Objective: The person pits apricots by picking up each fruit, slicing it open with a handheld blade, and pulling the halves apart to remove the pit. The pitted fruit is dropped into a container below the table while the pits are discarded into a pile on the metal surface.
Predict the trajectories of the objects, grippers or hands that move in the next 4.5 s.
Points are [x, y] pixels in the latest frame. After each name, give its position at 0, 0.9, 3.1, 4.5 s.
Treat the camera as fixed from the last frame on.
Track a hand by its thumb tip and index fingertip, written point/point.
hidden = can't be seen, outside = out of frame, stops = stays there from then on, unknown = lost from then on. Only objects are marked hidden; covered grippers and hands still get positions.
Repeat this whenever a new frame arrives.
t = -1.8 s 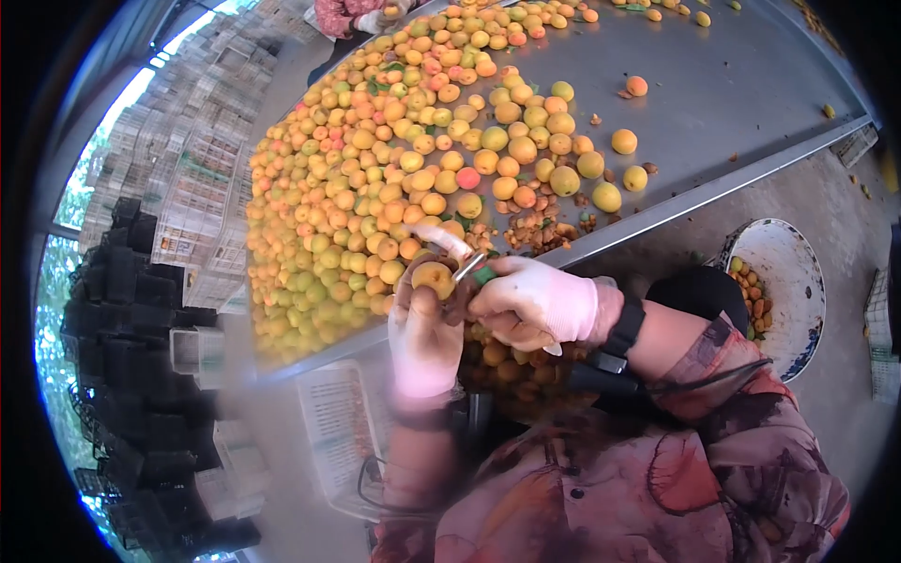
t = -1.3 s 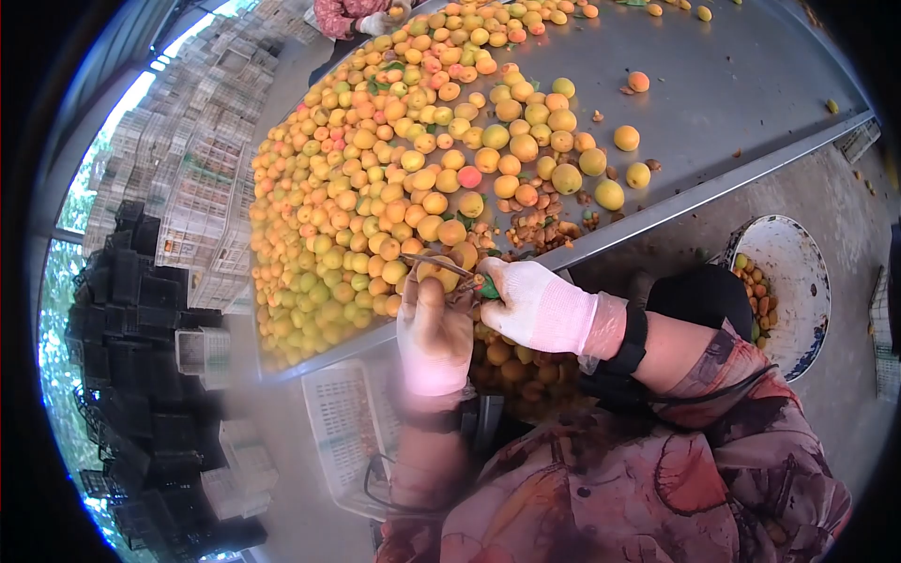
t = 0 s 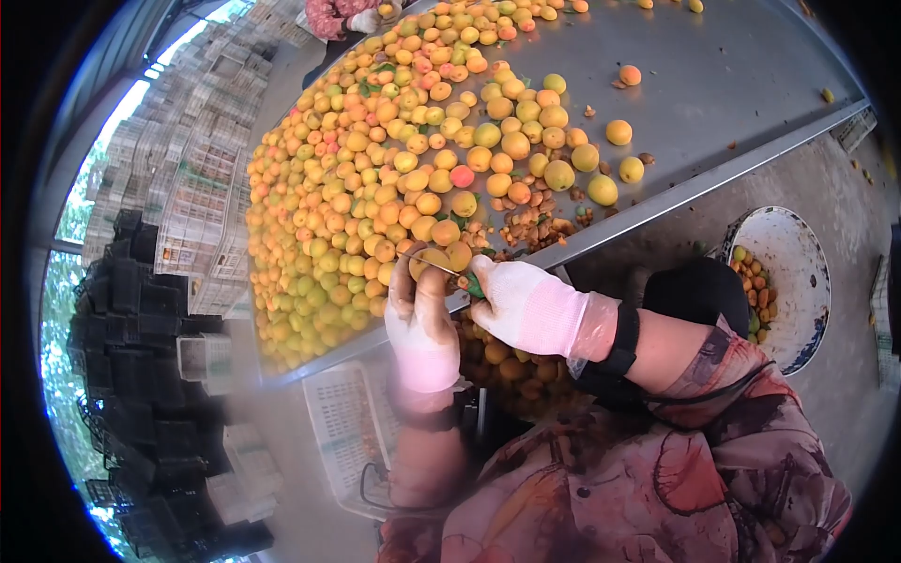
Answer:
curved knife with green handle: [462, 279] hidden [504, 281] [482, 209]
orange-yellow apricot: [428, 266] hidden [413, 307] [442, 302]
left hand: [428, 272]/[432, 253] [466, 282]/[436, 249] [383, 278]/[416, 295] [405, 284]/[444, 280]
right hand: [473, 305]/[483, 278] [452, 272]/[467, 251] [486, 296]/[483, 288] [468, 209]/[462, 224]

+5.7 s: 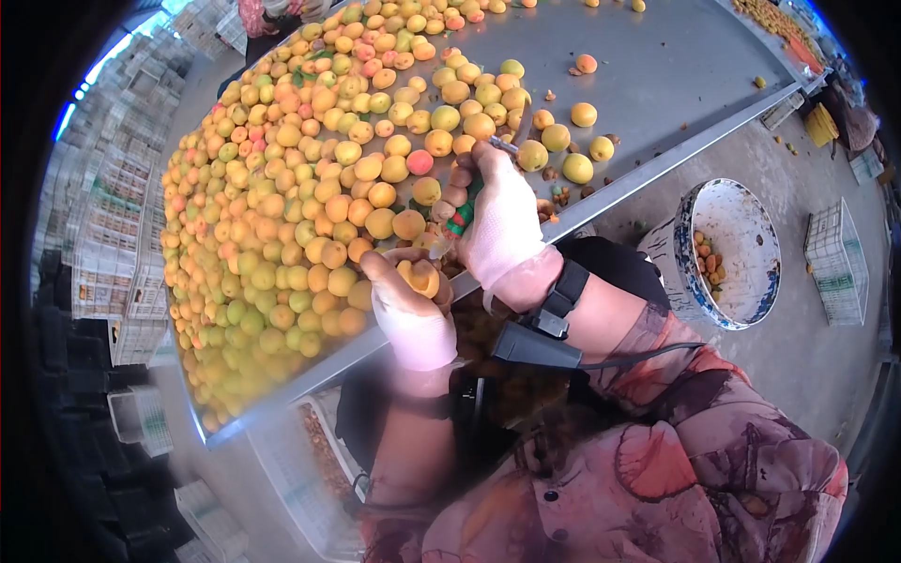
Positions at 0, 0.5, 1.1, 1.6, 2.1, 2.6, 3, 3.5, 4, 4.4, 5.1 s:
curved knife with green handle: [503, 148] [415, 245] [508, 138] [458, 196] [451, 239] [449, 258] [441, 250] [428, 266] [439, 276] stops
yellow-green apricot: hidden hidden hidden [413, 252] [423, 256] [421, 268] [407, 270] [382, 264] [397, 275] [394, 269] [399, 261]
left hand: [374, 256]/[418, 257] [350, 267]/[398, 237] [476, 296]/[476, 283] [401, 262]/[406, 233] [419, 267]/[418, 230] [430, 279]/[419, 245] [412, 280]/[400, 240] [362, 283]/[372, 238] [415, 295]/[366, 237] [402, 280]/[372, 236] [396, 265]/[395, 240]
right hand: [478, 152]/[467, 169] [424, 265]/[435, 240] [517, 168]/[518, 147] [457, 229]/[445, 214] [461, 266]/[464, 244] [456, 279]/[451, 247] [449, 295]/[452, 301] [444, 290]/[432, 262] [461, 299]/[455, 268] [462, 303]/[454, 277] [443, 301]/[449, 279]

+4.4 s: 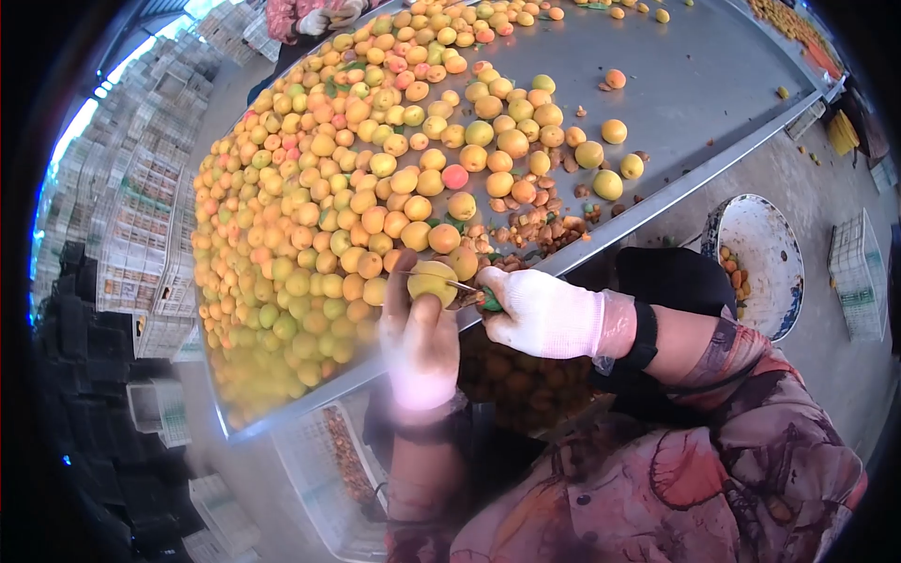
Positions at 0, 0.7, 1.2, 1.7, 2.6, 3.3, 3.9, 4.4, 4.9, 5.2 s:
curved knife with green handle: [473, 291] [467, 291] [465, 293] [468, 290] [427, 265] [447, 276] [490, 261] [483, 229] [502, 212] [479, 215]
yellow-green apricot: [432, 284] [437, 277] [431, 280] [432, 280] hidden [456, 336] [427, 339] [457, 326] [447, 333] [453, 331]
left hand: [440, 297]/[410, 251] [435, 282]/[432, 255] [407, 280]/[433, 257] [429, 284]/[429, 261] [426, 286]/[422, 273] [422, 305]/[459, 320] [372, 315]/[434, 314] [456, 312]/[448, 297] [416, 307]/[444, 305] [400, 307]/[450, 302]
right hand: [495, 319]/[488, 293] [478, 316]/[484, 295] [482, 316]/[487, 292] [482, 315]/[487, 293] [429, 291]/[444, 268] [437, 300]/[439, 289] [473, 297]/[463, 293] [453, 233]/[452, 263] [480, 205]/[490, 235] [453, 228]/[454, 257]

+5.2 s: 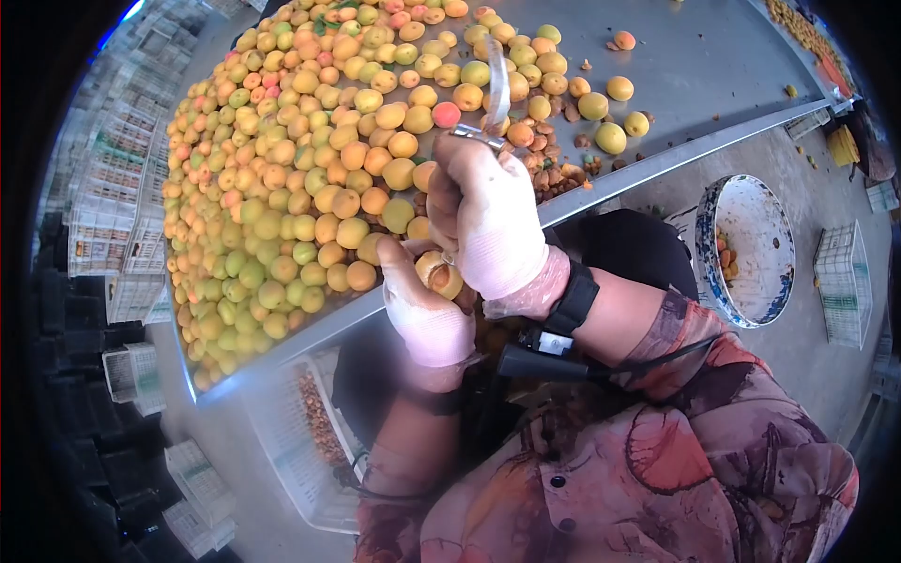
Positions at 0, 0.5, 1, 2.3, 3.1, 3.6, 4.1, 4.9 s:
curved knife with green handle: [481, 138] [425, 228] hidden [486, 179] [545, 146] [546, 147] [541, 144] [526, 147]
yellow-green apricot: [438, 274] hidden hidden [451, 218] hidden hidden hidden hidden
left hand: [379, 244]/[436, 241] [430, 252]/[425, 232] [493, 229]/[444, 197] [465, 219]/[428, 174] [499, 333]/[475, 304] [526, 345]/[503, 313] [530, 320]/[513, 277] [516, 351]/[506, 338]
right hand: [450, 150]/[448, 184] [382, 254]/[394, 257] [463, 145]/[466, 166] [484, 212]/[469, 205] [547, 163]/[552, 143] [550, 173]/[559, 158] [540, 166]/[549, 152] [529, 171]/[535, 155]

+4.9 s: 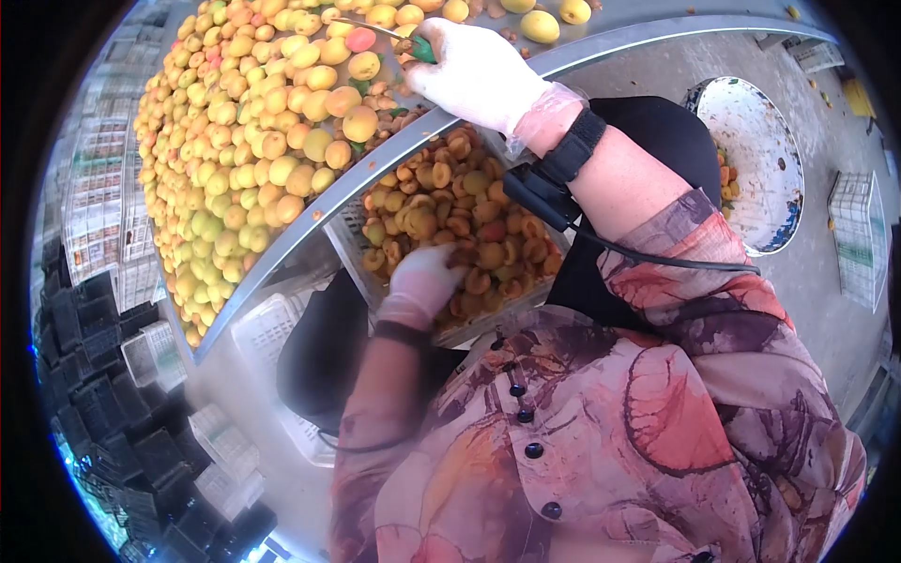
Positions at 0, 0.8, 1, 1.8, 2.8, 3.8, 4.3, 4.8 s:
curved knife with green handle: [408, 45] [446, 10] outside outside [440, 27] hidden hidden hidden
white plastic crate of apricot halves: [450, 232] [450, 232] [450, 232] [450, 232] [450, 232] [438, 222] [454, 226] [451, 211]
left hand: [462, 268]/[455, 255] [359, 128]/[322, 102] [459, 212]/[458, 202] [430, 277]/[421, 261] [491, 280]/[489, 260] [467, 286]/[463, 271] [336, 247]/[318, 255] [319, 105]/[319, 120]
right hand: [411, 69]/[426, 52] [428, 35]/[436, 23] [442, 11]/outside [434, 17]/[444, 4] [429, 51]/[443, 31] [487, 252]/[492, 246] [522, 181]/[526, 165] [517, 203]/[525, 197]

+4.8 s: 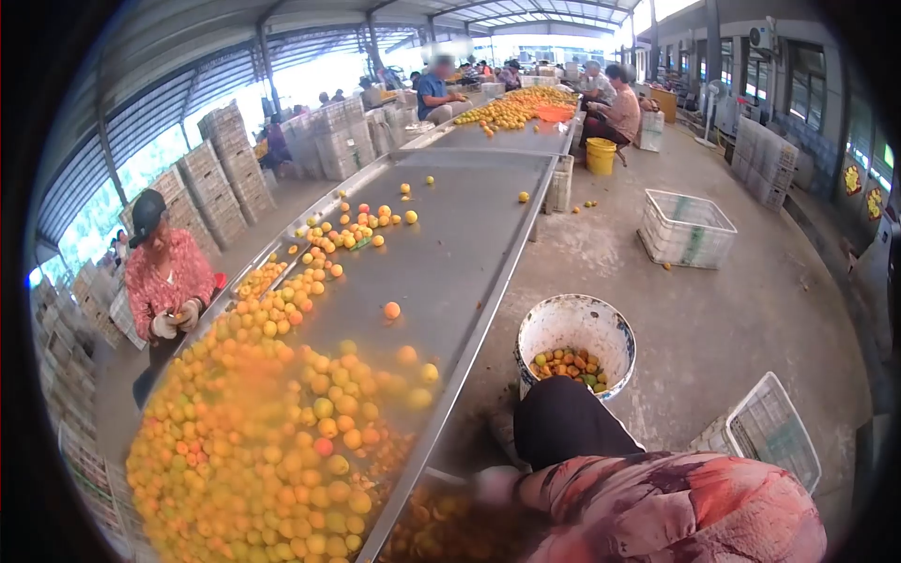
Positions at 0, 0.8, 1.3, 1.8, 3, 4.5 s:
white plastic crate of apricot halves: [443, 524] [440, 544] [435, 547] [439, 530] [442, 534] [446, 540]
left hand: [328, 492]/[327, 503] outside outside outside outside outside
right hand: [478, 496]/[480, 490] [433, 475]/[433, 464] [477, 501]/[484, 504] [449, 450]/[451, 446] [440, 431]/[442, 422] [442, 437]/[445, 437]

